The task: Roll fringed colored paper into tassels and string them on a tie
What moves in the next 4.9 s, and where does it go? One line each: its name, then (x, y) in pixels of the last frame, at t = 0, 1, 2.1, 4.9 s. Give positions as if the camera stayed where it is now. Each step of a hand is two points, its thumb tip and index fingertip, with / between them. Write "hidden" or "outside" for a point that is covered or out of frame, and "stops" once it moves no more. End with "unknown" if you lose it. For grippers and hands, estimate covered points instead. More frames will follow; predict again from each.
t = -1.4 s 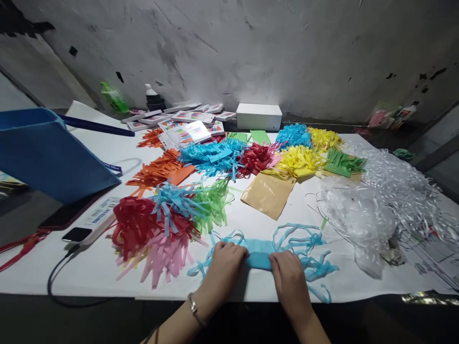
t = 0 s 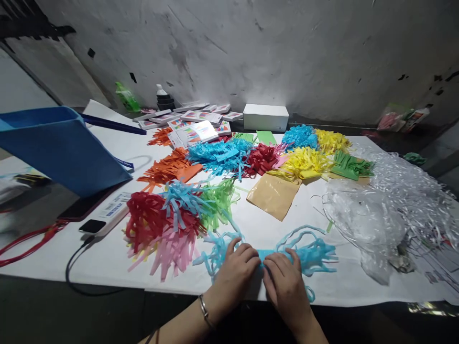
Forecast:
light blue fringed paper: (263, 255) (264, 263) (266, 290) hidden
left hand: (258, 265)/(264, 265) (253, 252)/(249, 256) (253, 283)/(252, 289) (357, 214)/(359, 219)
right hand: (267, 266)/(260, 263) (280, 258)/(276, 258) (283, 285)/(281, 296) unknown

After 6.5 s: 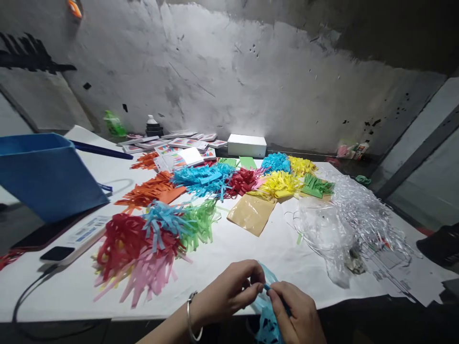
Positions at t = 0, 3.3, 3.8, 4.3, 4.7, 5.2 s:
light blue fringed paper: (267, 313) (171, 228) stops
stack of orange fringed sheets: (153, 192) (156, 198) (159, 199) (169, 197) (163, 198) (155, 198)
right hand: (273, 293)/(266, 298) (175, 198)/(168, 198) (166, 199)/(170, 200) (186, 180)/(186, 180) (191, 178)/(192, 179) (229, 155)/(231, 156)

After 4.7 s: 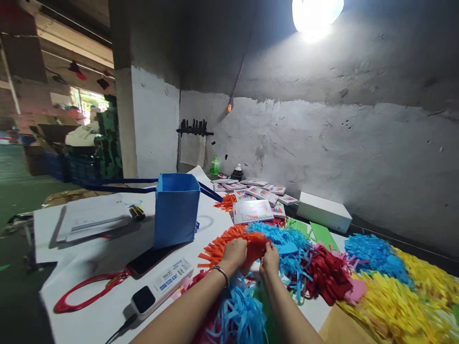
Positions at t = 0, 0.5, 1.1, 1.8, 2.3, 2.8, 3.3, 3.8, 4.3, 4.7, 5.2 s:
orange fringed paper: hidden (313, 248) outside hidden hidden outside outside outside outside outside outside
left hand: (249, 248)/(246, 245) (246, 238)/(245, 232) outside unknown
right hand: (268, 238)/(268, 237) (330, 231)/(330, 231) outside unknown

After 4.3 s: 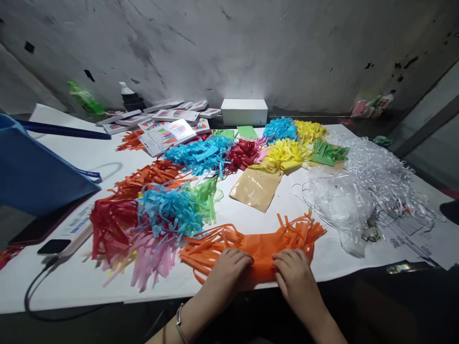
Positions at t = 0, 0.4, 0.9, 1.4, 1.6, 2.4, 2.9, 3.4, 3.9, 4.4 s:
orange fringed paper: (262, 251) (260, 247) (261, 241) (259, 242) (257, 243) (254, 244) (252, 244) (251, 243) (249, 244) (247, 244)
left hand: (248, 271)/(254, 268) (245, 257)/(251, 261) (245, 238)/(246, 246) (250, 248)/(255, 247) (250, 255)/(252, 255) (239, 252)/(244, 254) (235, 249)/(237, 255) (234, 246)/(236, 249) (235, 247)/(237, 248) (243, 250)/(243, 255)
right hand: (279, 266)/(270, 266) (278, 262)/(268, 255) (275, 241)/(272, 239) (263, 253)/(260, 250) (268, 255)/(262, 255) (273, 245)/(268, 249) (269, 239)/(268, 244) (266, 245)/(268, 247) (261, 241)/(260, 243) (253, 252)/(251, 256)

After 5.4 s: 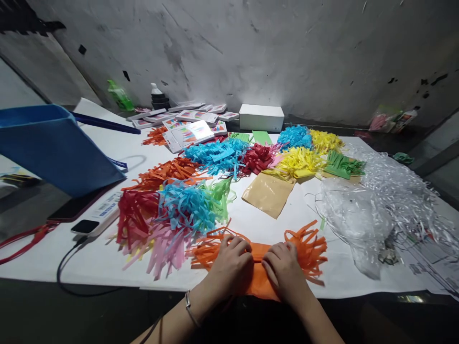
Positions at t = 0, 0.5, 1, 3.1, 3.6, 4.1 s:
orange fringed paper: (258, 255) (261, 255) (262, 251) hidden hidden (327, 303)
left hand: (252, 258)/(253, 262) (250, 254)/(251, 258) (257, 254)/(254, 258) (363, 232)/(357, 236) (362, 214)/(356, 212) (381, 316)/(359, 294)
right hand: (263, 258)/(262, 262) (277, 256)/(272, 260) (269, 260)/(263, 262) unknown

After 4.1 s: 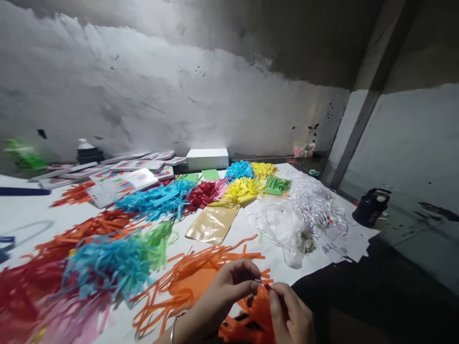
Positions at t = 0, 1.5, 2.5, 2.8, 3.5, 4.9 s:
orange fringed paper: (257, 311) outside (52, 270) stops
orange fringed paper: (195, 282) (195, 282) (181, 285) (183, 301) (176, 315) (172, 317)
left hand: (262, 286)/(258, 280) outside (188, 286)/(187, 290) (193, 317)/(191, 319) (182, 329)/(191, 318) (164, 318)/(166, 327)

